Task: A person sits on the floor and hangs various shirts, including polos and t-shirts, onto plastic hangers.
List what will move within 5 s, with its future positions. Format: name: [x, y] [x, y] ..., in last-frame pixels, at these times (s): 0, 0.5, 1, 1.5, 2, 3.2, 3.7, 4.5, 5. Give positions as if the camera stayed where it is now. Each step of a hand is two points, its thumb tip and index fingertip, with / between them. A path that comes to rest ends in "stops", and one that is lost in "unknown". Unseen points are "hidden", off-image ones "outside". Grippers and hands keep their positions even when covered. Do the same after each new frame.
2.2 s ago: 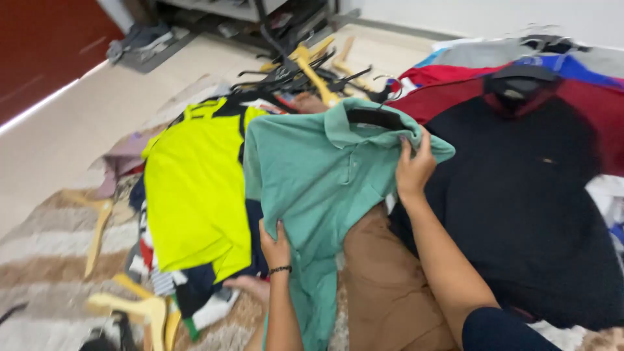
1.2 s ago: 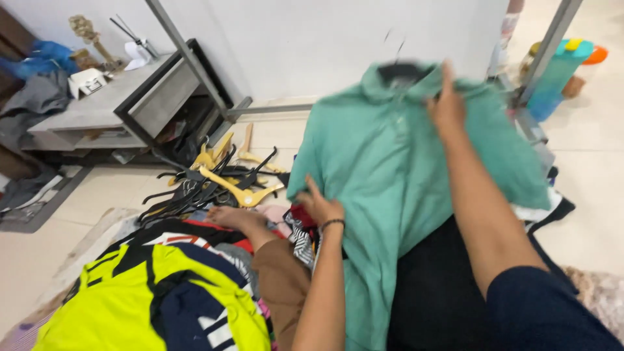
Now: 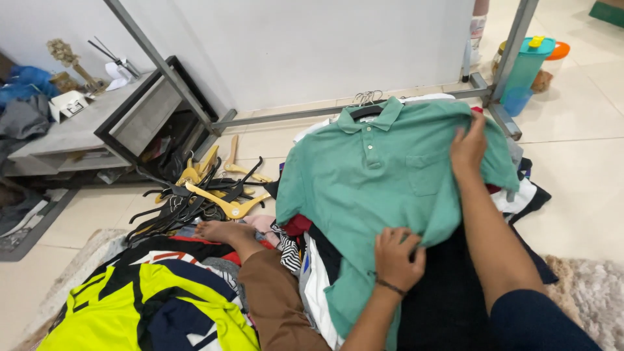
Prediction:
green polo shirt on a hanger: [380, 190] [388, 188] [379, 195] [386, 194] [387, 199] [390, 217] [387, 218] [394, 209] [402, 223]
left hand: [420, 248]/[418, 242] [460, 262]/[457, 254] [367, 268]/[343, 257] [358, 241]/[367, 244] [358, 256]/[368, 249] [308, 283]/[306, 269] [374, 290]/[341, 261] [345, 272]/[319, 252] [315, 260]/[309, 259]
right hand: [460, 131]/[472, 111] [469, 205]/[456, 210] [455, 231]/[452, 234] [468, 222]/[456, 217] [478, 230]/[459, 222] [484, 242]/[500, 222] [438, 265]/[449, 245] [345, 262]/[342, 244] [300, 224]/[301, 191]

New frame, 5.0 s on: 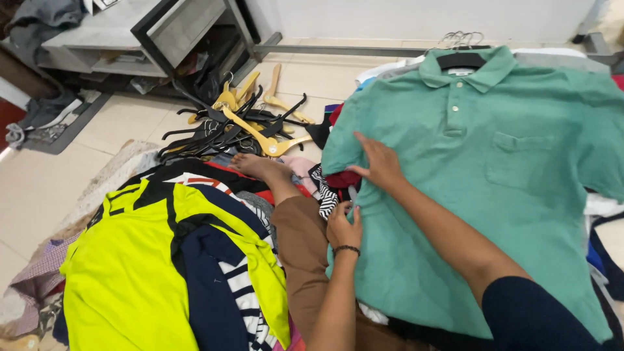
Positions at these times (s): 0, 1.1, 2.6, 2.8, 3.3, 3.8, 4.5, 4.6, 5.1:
green polo shirt on a hanger: [466, 185] [473, 191] [453, 183] [456, 180] [470, 181] [472, 206] [421, 192] stops
left hand: [358, 208]/[351, 206] [390, 211]/[378, 191] [360, 255]/[367, 246] [358, 234]/[358, 252] [364, 255]/[366, 235] [377, 253]/[381, 250] [409, 259]/[388, 229] [410, 258]/[389, 229] [385, 269]/[357, 250]
right hand: [348, 169]/[355, 134] [393, 143]/[396, 121] [519, 285]/[523, 282] [509, 295]/[513, 287] [536, 278]/[533, 248] [552, 247]/[532, 252] [506, 268]/[513, 249] [508, 275]/[517, 254] [415, 277]/[422, 254]

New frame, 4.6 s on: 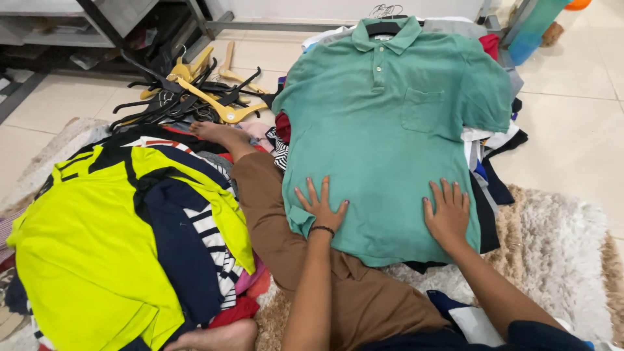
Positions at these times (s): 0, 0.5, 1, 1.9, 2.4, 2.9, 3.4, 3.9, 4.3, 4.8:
neon yellow long-sleeved jersey: [93, 242] [93, 242] [93, 242] [93, 242] [93, 242] [70, 318] [89, 309] [95, 300] [93, 313] [97, 320]
left hand: [348, 199]/[327, 176] [327, 211]/[301, 198] [229, 293]/[219, 278] outside outside outside [68, 349]/[41, 340] outside outside outside
right hand: [425, 200]/[431, 183] [353, 215]/[358, 196] [288, 233]/[279, 221] outside outside/[114, 348] [142, 341]/[135, 345] [89, 328]/[73, 305] [104, 316]/[95, 315] [112, 331]/[112, 327] [140, 341]/[145, 331]

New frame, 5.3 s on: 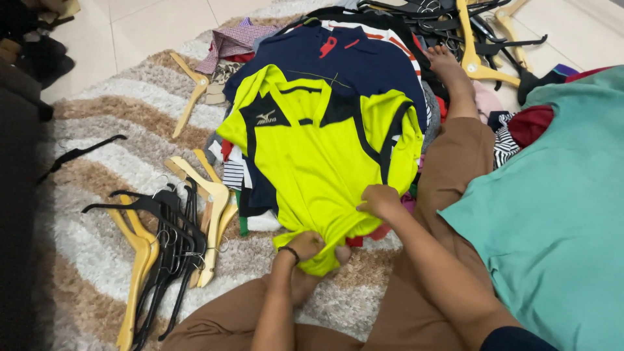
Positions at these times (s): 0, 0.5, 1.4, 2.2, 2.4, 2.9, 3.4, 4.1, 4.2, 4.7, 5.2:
neon yellow long-sleeved jersey: [312, 166] [318, 187] [325, 191] [327, 217] [329, 225] [339, 263] [340, 271] [338, 287] [335, 285] [335, 266] [335, 266]
left hand: [323, 244]/[322, 245] [306, 194]/[293, 177] [300, 196]/[297, 182] [302, 234]/[298, 218] [303, 237]/[301, 224] [320, 265]/[318, 281] [311, 257]/[298, 242] [273, 276]/[270, 264] [254, 275]/[252, 266] [201, 267]/[192, 262] [199, 265]/[194, 260]
right hand: [360, 208]/[364, 201] [346, 182]/[348, 159] [349, 181]/[343, 174] [356, 215]/[357, 212] [359, 223]/[364, 219] [357, 218]/[361, 204] [368, 230]/[365, 221] [311, 242]/[301, 239] [291, 253]/[280, 249] [215, 272]/[204, 265] [192, 258]/[188, 245]

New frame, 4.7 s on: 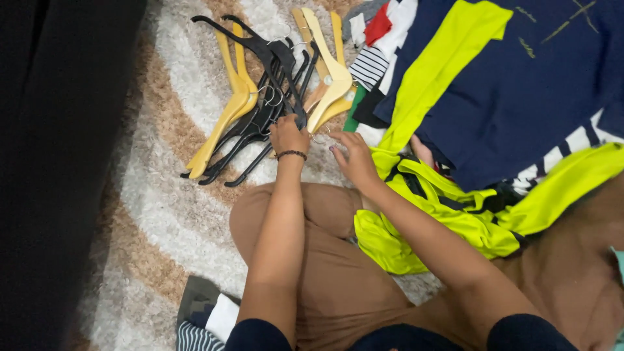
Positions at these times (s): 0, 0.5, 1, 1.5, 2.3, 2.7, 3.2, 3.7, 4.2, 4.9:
neon yellow long-sleeved jersey: [439, 214] [439, 214] [439, 214] [439, 214] [439, 214] [439, 214] [436, 222] [441, 221] [446, 220] [454, 221]
black plastic hanger: [281, 54] [281, 54] [297, 54] [364, 33] [480, 127] [484, 139] [562, 173] [584, 189] [550, 189] [545, 190]
left hand: [303, 130]/[296, 120] [301, 127]/[297, 118] [300, 129]/[298, 120] [322, 115]/[323, 104] [385, 125]/[394, 108] [414, 139]/[422, 136] [426, 169]/[429, 146] [411, 138]/[414, 146] [426, 139]/[428, 147] [442, 147]/[452, 145]
right hand: [333, 149]/[328, 136] [304, 117]/[306, 102] [318, 121]/[321, 111] [399, 122]/[403, 103] [599, 190]/[586, 180] [601, 182]/[585, 175] [562, 168]/[579, 172] [596, 182]/[601, 176] [563, 183]/[566, 179] [562, 184]/[564, 181]

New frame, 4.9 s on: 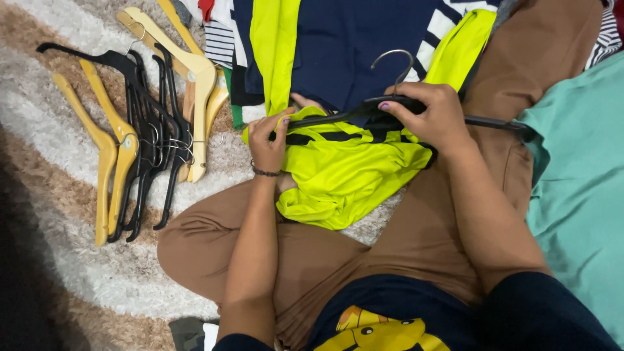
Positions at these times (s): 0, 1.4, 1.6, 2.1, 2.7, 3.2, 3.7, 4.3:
neon yellow long-sleeved jersey: [341, 171] [342, 173] [340, 173] [337, 168] [340, 162] [342, 162] stops
black plastic hanger: [388, 107] [358, 114] [347, 114] [302, 73] [312, 81] [315, 84] [319, 85] [311, 82]
left hand: [285, 115]/[292, 108] [283, 133]/[285, 121] [304, 131]/[307, 118] [271, 115]/[272, 102] [275, 115]/[277, 107] [276, 120]/[275, 111] [279, 119]/[280, 109] [271, 118]/[272, 108]
right hand: [386, 102]/[387, 97] [357, 112]/[360, 101] [345, 113]/[347, 102] [355, 112]/[357, 110] [393, 80]/[387, 80] [405, 70]/[400, 70] [418, 74]/[411, 64] [427, 85]/[414, 53]

